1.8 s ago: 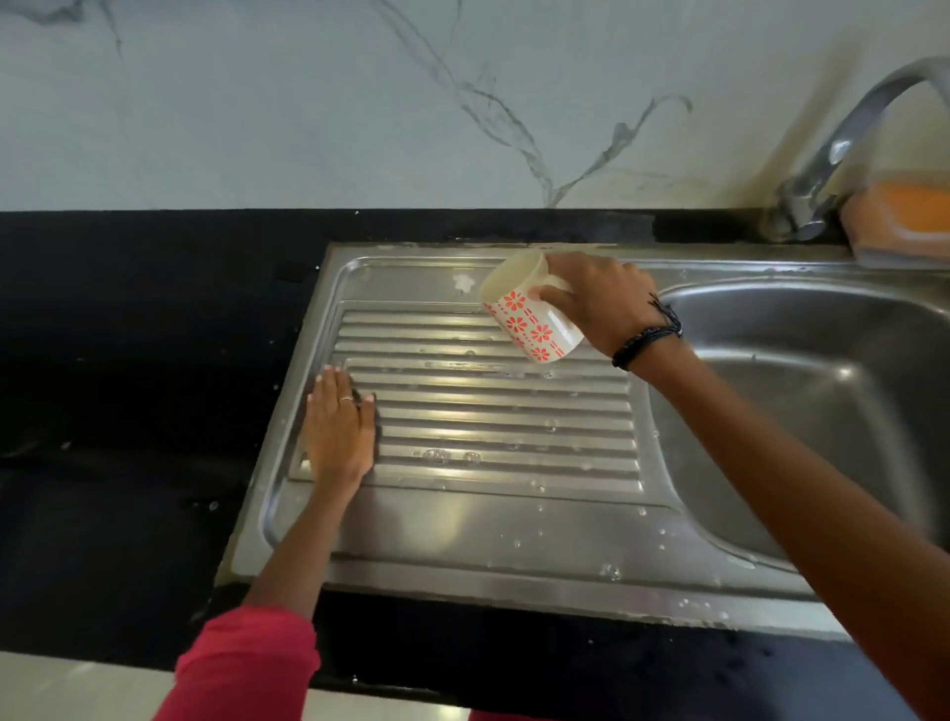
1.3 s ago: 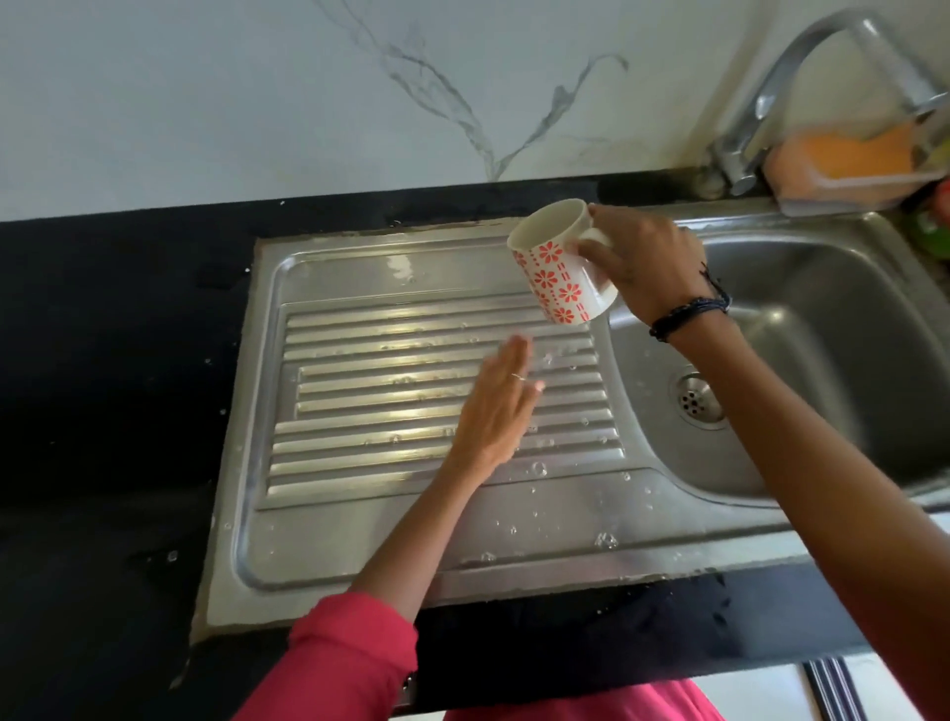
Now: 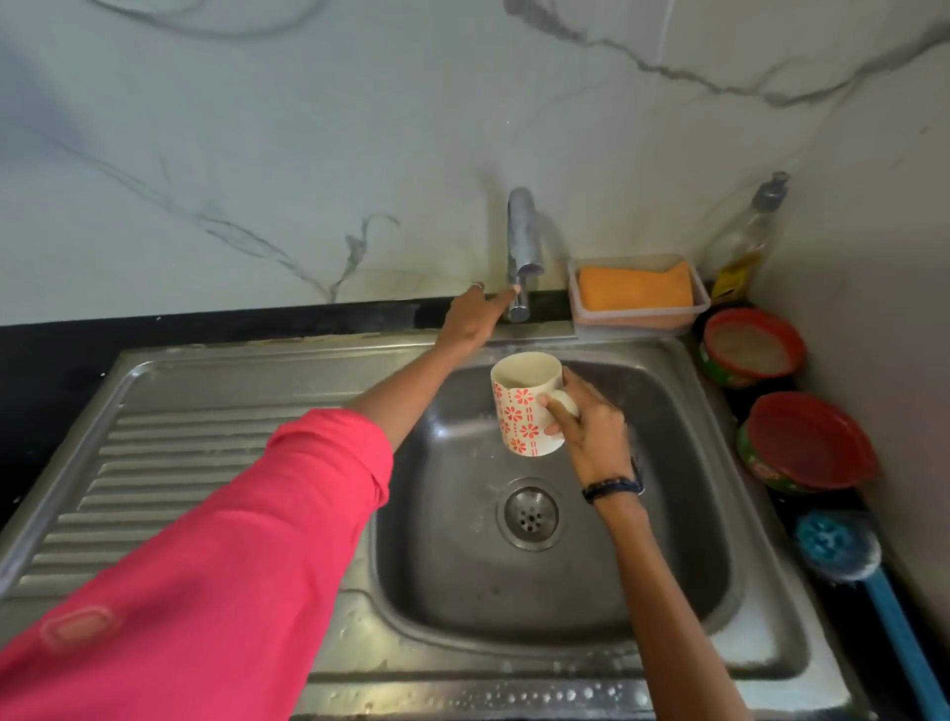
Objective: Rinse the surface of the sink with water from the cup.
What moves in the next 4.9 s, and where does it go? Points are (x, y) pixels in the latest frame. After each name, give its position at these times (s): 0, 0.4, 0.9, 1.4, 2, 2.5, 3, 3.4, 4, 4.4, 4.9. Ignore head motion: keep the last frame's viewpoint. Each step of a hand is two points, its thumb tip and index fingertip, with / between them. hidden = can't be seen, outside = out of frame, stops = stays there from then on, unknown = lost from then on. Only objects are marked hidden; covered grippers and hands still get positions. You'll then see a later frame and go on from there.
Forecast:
white mug with red flower pattern: (528, 404) (538, 385) (532, 379) (537, 393) (533, 382) (527, 374) (529, 365) (522, 368) (516, 362) (525, 356) (525, 360)
chrome tap lever: (517, 291) (521, 286) (506, 308) stops
left hand: (522, 285)/(484, 285) (533, 287)/(499, 278) (501, 315)/(499, 318) stops
right hand: (545, 399)/(556, 369) (555, 384)/(563, 353) (546, 381)/(548, 367) (535, 414)/(540, 403) (531, 401)/(540, 385) (530, 396)/(534, 379) (533, 387)/(535, 375) (526, 390)/(530, 372) (516, 382)/(520, 372) (524, 377)/(530, 373) (531, 381)/(529, 374)

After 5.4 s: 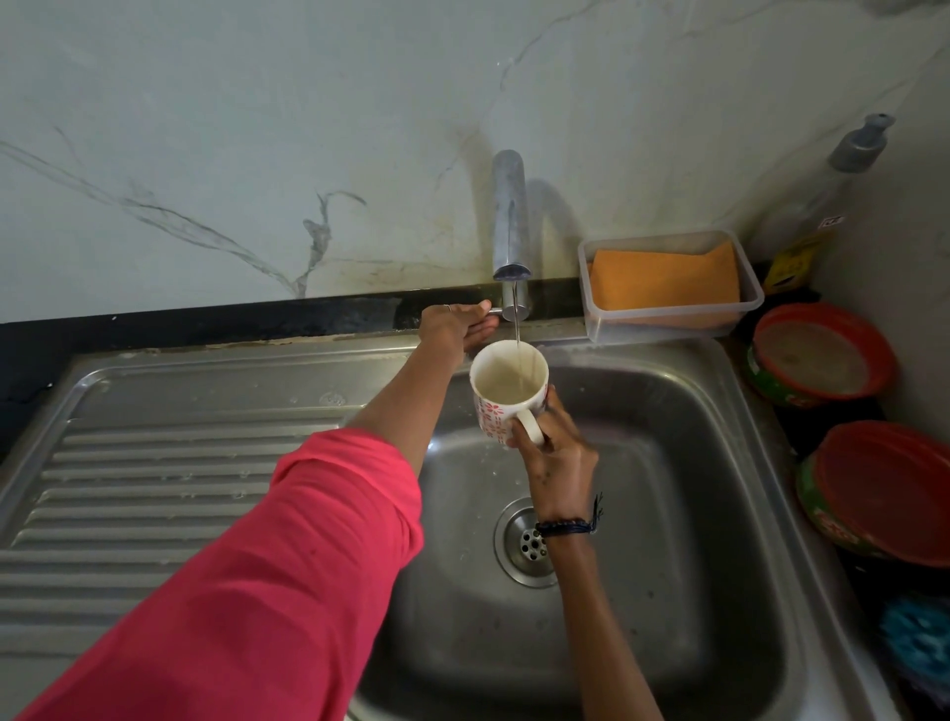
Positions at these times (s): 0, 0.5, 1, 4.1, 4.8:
white mug with red flower pattern: (509, 389) (511, 404) (514, 412) (512, 394) (510, 406)
chrome tap lever: (494, 311) (494, 310) (493, 311) (492, 312) (513, 286)
left hand: (490, 310)/(487, 312) (489, 310)/(488, 314) (490, 311)/(485, 313) (488, 324)/(481, 320) (507, 294)/(505, 292)

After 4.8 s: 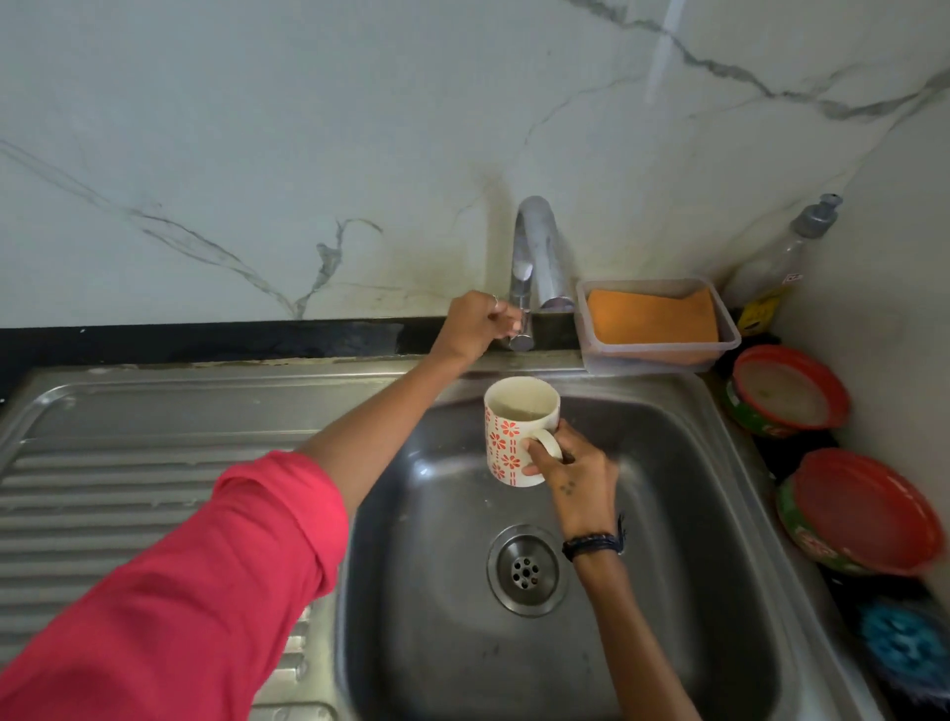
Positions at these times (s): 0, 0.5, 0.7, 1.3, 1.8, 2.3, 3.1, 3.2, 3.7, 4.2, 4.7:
white mug with red flower pattern: (521, 431) (291, 448) (194, 442) (262, 430) (407, 441) (454, 415) (585, 431) (591, 445) (620, 424) (550, 440) (531, 418)
chrome tap lever: (517, 318) (515, 323) (515, 323) (515, 323) (515, 323) (515, 323) (515, 323) (515, 323) (513, 329) (511, 334) (509, 340)
left hand: (520, 325)/(516, 323) (212, 406)/(214, 380) (172, 414)/(163, 372) (271, 412)/(281, 370) (371, 423)/(388, 373) (408, 405)/(416, 359) (488, 415)/(497, 370) (505, 411)/(515, 363) (511, 379)/(509, 373) (529, 323)/(512, 330) (511, 338)/(508, 335)
right hand: (534, 443)/(531, 432) (299, 412)/(310, 428) (203, 400)/(223, 418) (280, 383)/(288, 408) (426, 396)/(429, 422) (468, 374)/(473, 388) (598, 389)/(605, 411) (607, 405)/(612, 427) (644, 392)/(645, 409) (562, 440)/(560, 446) (539, 439)/(539, 433)

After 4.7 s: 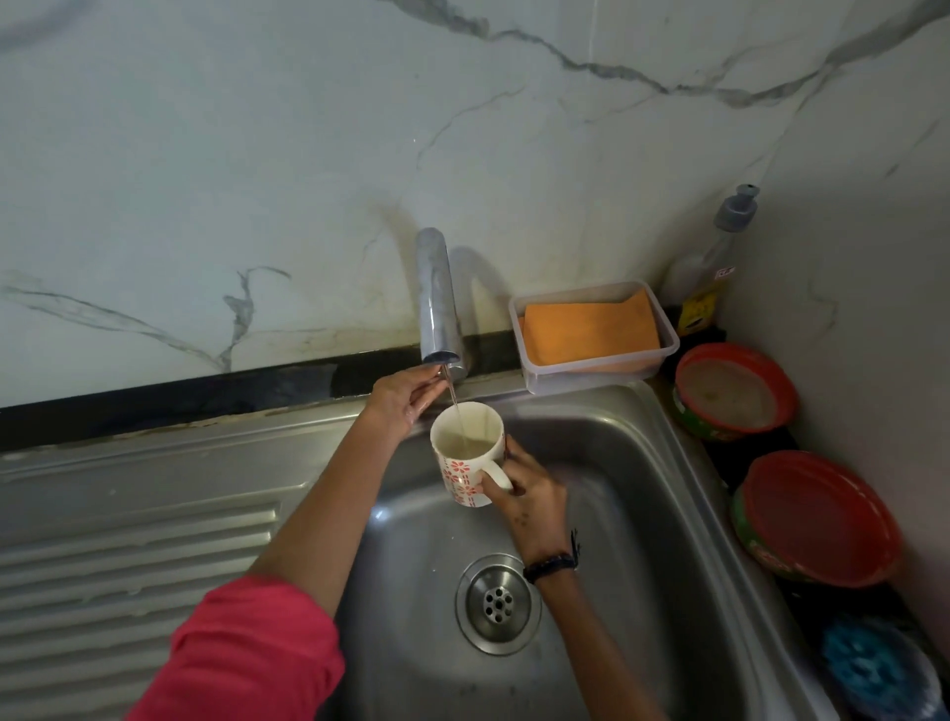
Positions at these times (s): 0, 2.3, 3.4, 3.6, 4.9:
white mug with red flower pattern: (471, 453) (480, 481) (482, 489) (480, 489) (478, 499)
right hand: (479, 477)/(483, 468) (493, 485)/(494, 473) (496, 489)/(495, 494) (495, 489)/(495, 491) (487, 496)/(483, 502)

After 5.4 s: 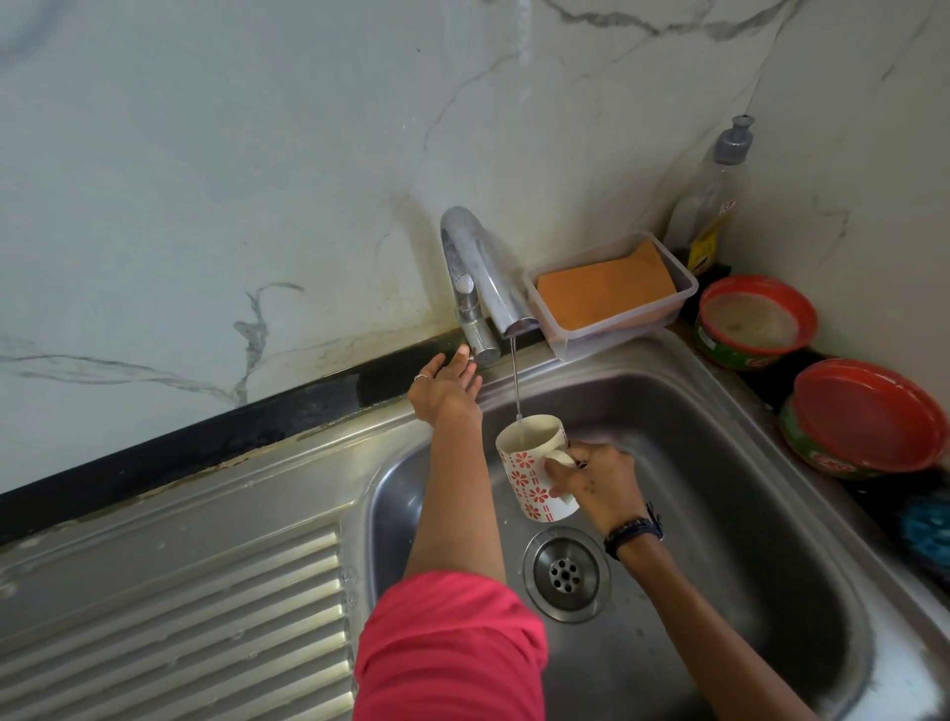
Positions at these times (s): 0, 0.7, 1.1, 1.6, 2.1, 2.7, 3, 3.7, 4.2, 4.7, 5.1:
white mug with red flower pattern: (537, 468) (525, 416) (503, 422) (529, 455) (533, 459) (594, 476) (674, 527) (743, 553) (815, 605) (833, 675) outside
chrome tap lever: (466, 360) (464, 361) (458, 363) (459, 363) (464, 348) (474, 340) stops
right hand: (548, 461)/(544, 461) (548, 436)/(554, 429) (535, 443)/(553, 463) (550, 463)/(558, 464) (556, 464)/(554, 454) (614, 472)/(610, 471) (699, 494)/(707, 527) (781, 523)/(778, 551) (876, 597)/(875, 623) (874, 652)/(876, 663) outside

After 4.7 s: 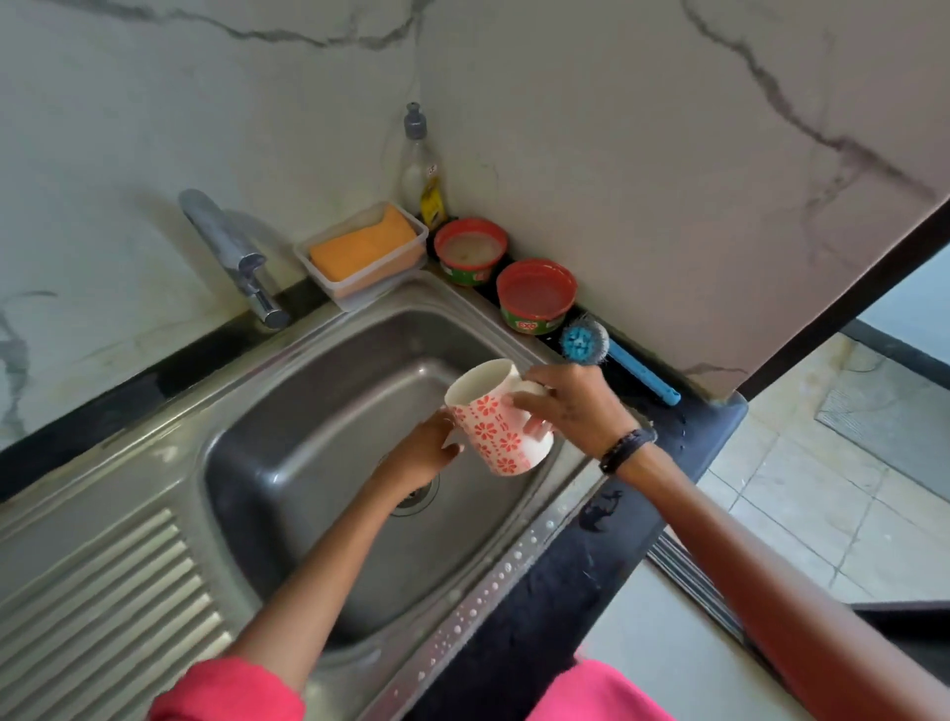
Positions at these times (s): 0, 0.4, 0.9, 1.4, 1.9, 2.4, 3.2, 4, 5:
white mug with red flower pattern: (499, 418) (631, 395) (644, 411) (659, 397) (612, 438) (461, 401) (319, 371) (319, 370) (312, 362)
chrome tap lever: (263, 303) (263, 303) (263, 303) (263, 303) (263, 303) (263, 303) (258, 325) stops
left hand: (460, 443)/(464, 414) (563, 465)/(547, 422) (603, 483)/(559, 436) (585, 497)/(535, 449) (557, 527)/(500, 476) (374, 462)/(346, 443) (253, 322)/(257, 325) stops
right hand: (510, 395)/(518, 403) (610, 382)/(601, 370) (614, 411)/(586, 403) (637, 401)/(611, 386) (588, 444)/(549, 436) (458, 364)/(479, 368) (336, 380)/(326, 369) (332, 388)/(332, 363) (329, 380)/(328, 356)

